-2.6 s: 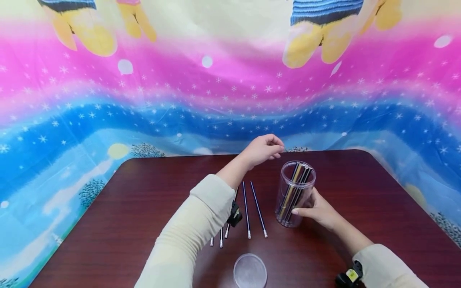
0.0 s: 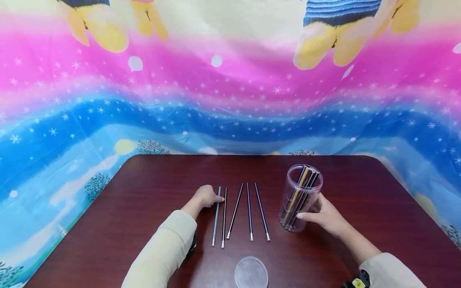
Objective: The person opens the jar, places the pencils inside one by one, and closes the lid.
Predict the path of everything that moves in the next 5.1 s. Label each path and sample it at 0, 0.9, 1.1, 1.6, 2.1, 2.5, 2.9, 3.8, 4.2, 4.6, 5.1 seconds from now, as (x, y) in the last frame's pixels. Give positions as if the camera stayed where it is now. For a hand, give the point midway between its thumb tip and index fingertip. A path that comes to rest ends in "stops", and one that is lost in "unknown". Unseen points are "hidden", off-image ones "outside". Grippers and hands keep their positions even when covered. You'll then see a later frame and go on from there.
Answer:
teal pencil: (217, 216) (211, 213) (212, 212) (215, 202) (231, 185) (244, 170) (258, 155) (282, 142) (287, 149) (292, 153) (305, 164)
left hand: (221, 203) (217, 199) (217, 199) (220, 186) (233, 166) (246, 147) (257, 129) (279, 120) (286, 128) (291, 133) (304, 142)

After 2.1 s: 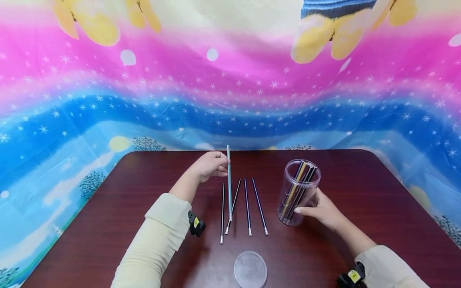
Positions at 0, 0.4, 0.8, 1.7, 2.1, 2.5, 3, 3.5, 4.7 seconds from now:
teal pencil: (230, 182) (243, 166) (257, 150) (281, 137) (286, 145) (290, 149) (303, 159) (298, 165) (311, 173)
left hand: (230, 162) (243, 143) (254, 125) (276, 115) (284, 124) (289, 128) (302, 137) (298, 142) (322, 150)

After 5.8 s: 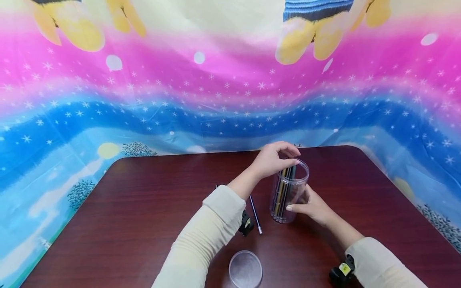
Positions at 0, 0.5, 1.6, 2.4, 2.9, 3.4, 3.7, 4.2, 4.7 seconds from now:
black pencil: (211, 227) (211, 227) (211, 227) (215, 214) (207, 212) (205, 211) (202, 203) (219, 177) (239, 151)
left hand: (302, 159) (288, 152) (234, 177) (220, 197) (215, 195) (214, 193) (209, 183) (221, 155) (236, 127)

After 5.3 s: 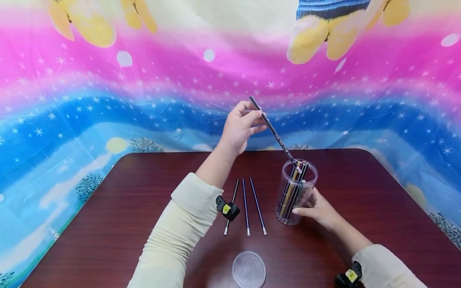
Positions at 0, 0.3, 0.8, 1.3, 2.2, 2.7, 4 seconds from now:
black pencil: (275, 134) (286, 139) (298, 157) (301, 167) (298, 186) hidden hidden
left hand: (263, 110) (278, 117) (297, 138) (305, 145) (312, 158) (293, 154) (241, 180)

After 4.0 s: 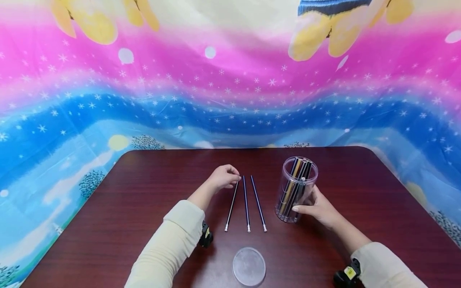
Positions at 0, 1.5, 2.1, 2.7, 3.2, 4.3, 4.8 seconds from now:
black pencil: (233, 203) (227, 202) (224, 198) (241, 173) (264, 149) (298, 147) (300, 161)
left hand: (242, 177) (235, 190) (232, 182) (247, 154) (262, 127) (299, 131) (303, 148)

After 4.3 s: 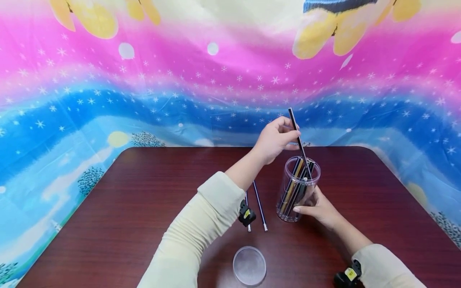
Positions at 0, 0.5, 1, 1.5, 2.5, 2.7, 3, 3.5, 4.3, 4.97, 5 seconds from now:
black pencil: (301, 146) (303, 161) (300, 176) (297, 181) (299, 185) hidden hidden hidden hidden hidden hidden
left hand: (303, 131) (306, 147) (305, 149) (299, 149) (310, 148) (303, 147) (287, 151) (262, 165) (249, 188) (250, 194) (250, 194)

